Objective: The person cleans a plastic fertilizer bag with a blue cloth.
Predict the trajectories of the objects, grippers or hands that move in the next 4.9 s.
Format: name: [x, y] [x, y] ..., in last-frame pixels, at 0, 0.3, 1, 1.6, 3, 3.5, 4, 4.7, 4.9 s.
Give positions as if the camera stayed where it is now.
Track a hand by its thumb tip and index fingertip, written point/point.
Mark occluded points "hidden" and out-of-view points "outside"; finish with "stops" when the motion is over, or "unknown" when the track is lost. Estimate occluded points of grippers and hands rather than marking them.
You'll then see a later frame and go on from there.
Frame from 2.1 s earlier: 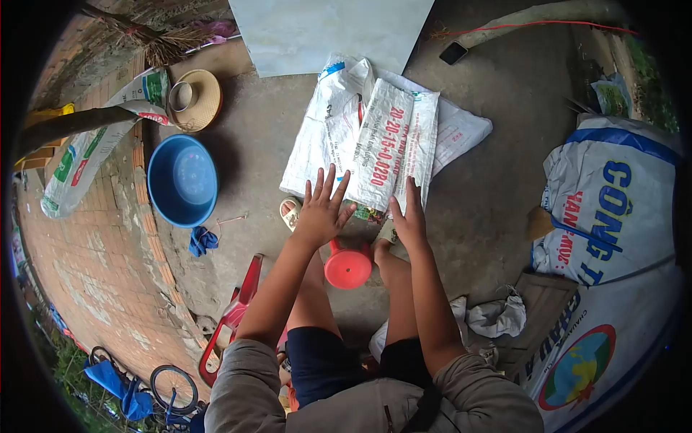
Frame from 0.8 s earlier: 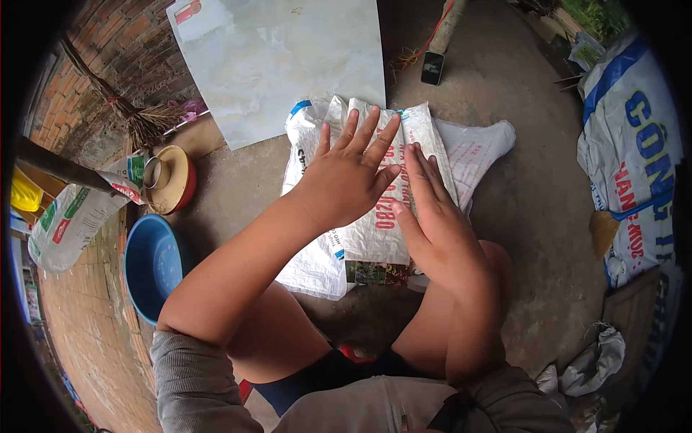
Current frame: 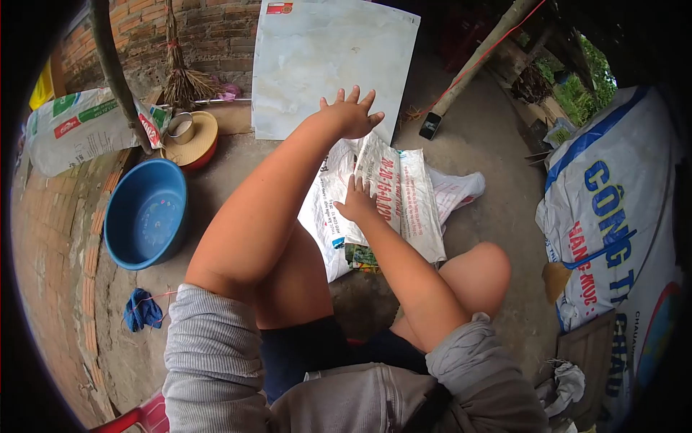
white NPK fertilizer bag: [394, 200] [394, 200] [394, 200] [388, 196] [338, 174] [334, 180] [333, 196] [337, 185] [338, 179]
right hand: [333, 204]/[354, 175] [348, 261]/[368, 229] [425, 149]/[425, 144] [383, 223]/[385, 206] [353, 144]/[352, 144] [359, 131]/[351, 135] [328, 148]/[320, 146] [312, 123]/[313, 115] [303, 140]/[306, 120]

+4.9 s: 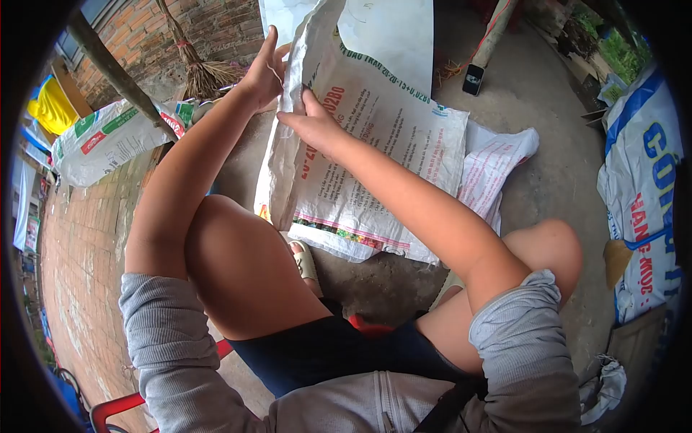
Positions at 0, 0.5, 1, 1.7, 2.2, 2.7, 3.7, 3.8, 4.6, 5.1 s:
white NPK fertilizer bag: [365, 146] [355, 153] [348, 147] stops
blue cloth: [179, 294] [179, 294] [179, 294] [179, 294] [178, 296] [186, 294] [173, 175] [181, 154] [343, 137] [315, 121]
thin pink string: hidden hidden hidden [145, 262] [145, 262] [145, 262] [196, 176] [211, 155] hidden hidden
left hand: [283, 29]/[308, 43] [248, 100]/[242, 84] [273, 84]/[257, 52] [223, 101]/[222, 82] [191, 293]/[184, 297] [199, 289]/[199, 291] [138, 172]/[137, 170] [149, 145]/[149, 139] [330, 63]/[341, 70] [321, 28]/[336, 57]
right hand: [276, 110]/[288, 87] [255, 169]/[251, 124] [368, 232]/[351, 201] [342, 218]/[338, 181] [351, 211]/[346, 187] unknown

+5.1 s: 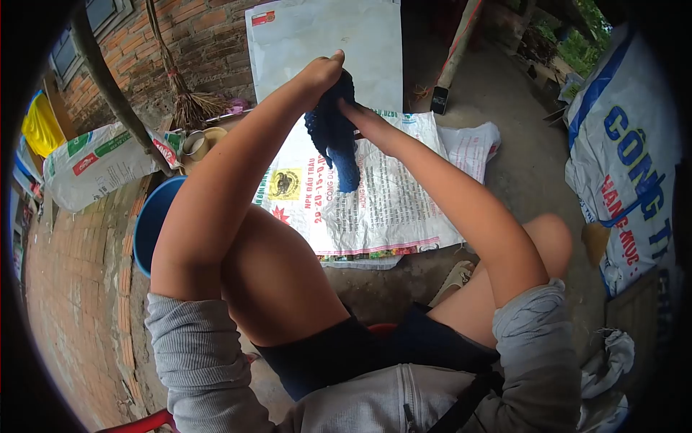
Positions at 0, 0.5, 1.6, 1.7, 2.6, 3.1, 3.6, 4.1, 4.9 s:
blue cloth: [334, 128] [362, 167] [350, 168] [360, 165] [398, 153] [385, 174] [404, 196] [416, 187] [387, 174]
left hand: [339, 53]/[347, 77] [405, 133]/[374, 121] [331, 154]/[320, 143] [347, 153]/[335, 144] [352, 133]/[347, 129] [348, 126]/[347, 134] [414, 184]/[397, 197] [399, 187]/[396, 181] [404, 129]/[393, 129]
right hand: [339, 95]/[330, 110] [389, 124]/[390, 129] [387, 172]/[374, 177] [395, 171]/[383, 175] [428, 170]/[424, 163] [420, 168]/[408, 169] [412, 169]/[402, 169] [427, 170]/[411, 163] [438, 162]/[450, 146]

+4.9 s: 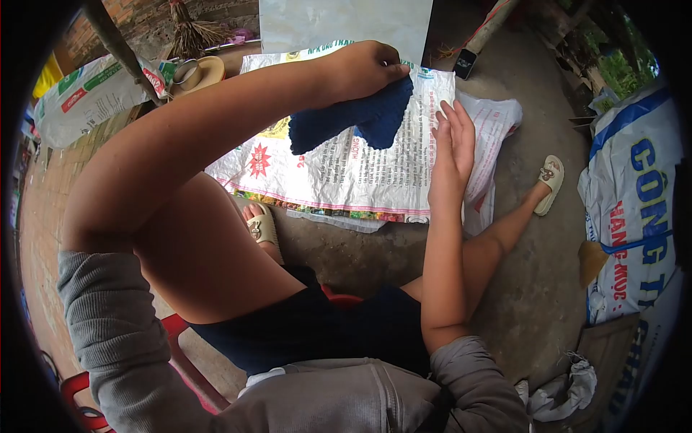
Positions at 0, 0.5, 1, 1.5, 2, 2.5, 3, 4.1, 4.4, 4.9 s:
blue cloth: [357, 117] [375, 149] [354, 108] [350, 51] [339, 118] [339, 107] [383, 159] [338, 100] [393, 150] [344, 131]
left hand: [409, 69]/[396, 68] [405, 113]/[397, 91] [386, 115]/[401, 93] [362, 46]/[367, 25] [354, 112]/[373, 95] [347, 98]/[359, 94] [386, 181]/[399, 166] [345, 116]/[344, 100] [398, 166]/[411, 152] [348, 145]/[358, 125]
right hand: [448, 122]/[467, 106] [403, 136]/[406, 116] [413, 144]/[405, 125] [490, 152]/[492, 135] [384, 157]/[387, 141] [404, 169]/[412, 151] [403, 174]/[413, 157] unknown

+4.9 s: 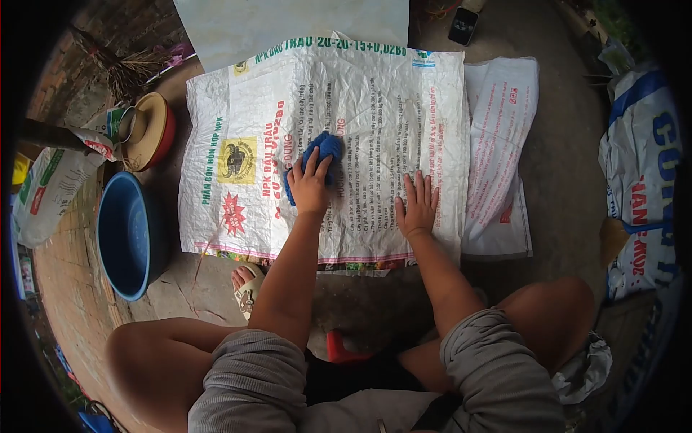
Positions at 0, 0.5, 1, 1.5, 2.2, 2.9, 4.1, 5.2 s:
white NPK fertilizer bag: [327, 157] [327, 157] [314, 172] [313, 166] [261, 177] [223, 173] [210, 200] [197, 217]
blue cloth: [314, 165] [314, 162] [328, 162] [315, 204] [234, 191] [164, 199] [174, 199] [190, 197]
white sack with blue patches: [349, 281] [349, 281] [349, 281] [349, 281] [349, 281] [366, 172] [385, 148] [401, 135]
left hand: [323, 179]/[329, 154] [311, 160]/[318, 131] [307, 132]/[306, 114] [333, 165]/[318, 156] [220, 156]/[220, 148] [116, 161]/[122, 136] [133, 162]/[136, 133] [157, 158]/[164, 131]
right hand: [399, 198]/[408, 175] [397, 199]/[409, 179] [445, 199]/[472, 195] [440, 205]/[453, 206] [272, 212]/[265, 193] [330, 259]/[324, 223] [381, 207]/[384, 195] [398, 200]/[408, 196]

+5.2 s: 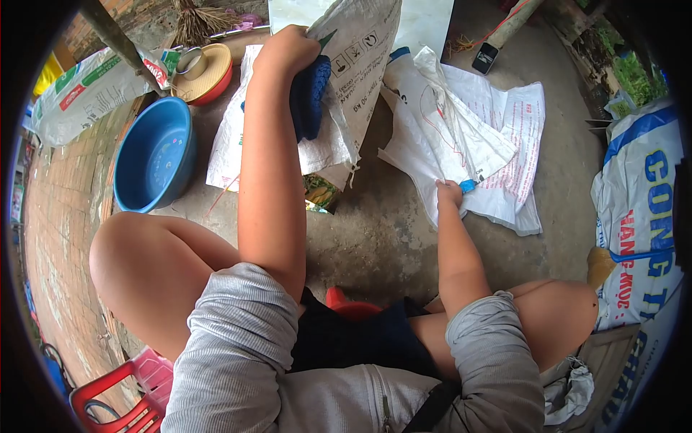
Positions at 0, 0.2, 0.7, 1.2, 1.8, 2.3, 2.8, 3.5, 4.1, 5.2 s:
white NPK fertilizer bag: [319, 108] [320, 107] [323, 108] [326, 125] [355, 135] stops
blue cloth: [308, 97] [311, 97] [318, 96] [401, 151] [387, 136] [381, 133] [379, 117] [389, 112] [407, 156] [386, 149]
white sack with blue patches: [446, 130] [454, 131] [514, 181] [516, 187] [517, 185] [518, 188] [531, 176] [523, 185] [535, 188] [536, 176]
white sack with pink text: [510, 162] [510, 162] [557, 214] [568, 231] stops
left hand: [307, 49]/[308, 40] [309, 46]/[306, 39] [319, 46]/[318, 40] [434, 105]/[412, 108] [416, 89]/[402, 93] [410, 84]/[396, 89] [397, 65]/[385, 71] [401, 57]/[389, 60] [421, 131]/[405, 129] [378, 171]/[396, 153]
right hand: [435, 182]/[442, 182] [445, 186]/[451, 189] [491, 231]/[485, 237] [499, 178]/[509, 192] [449, 162]/[454, 166] [476, 199]/[475, 203] [565, 174]/[579, 175] [451, 209]/[457, 196] [479, 202]/[490, 197] [426, 165]/[436, 152]

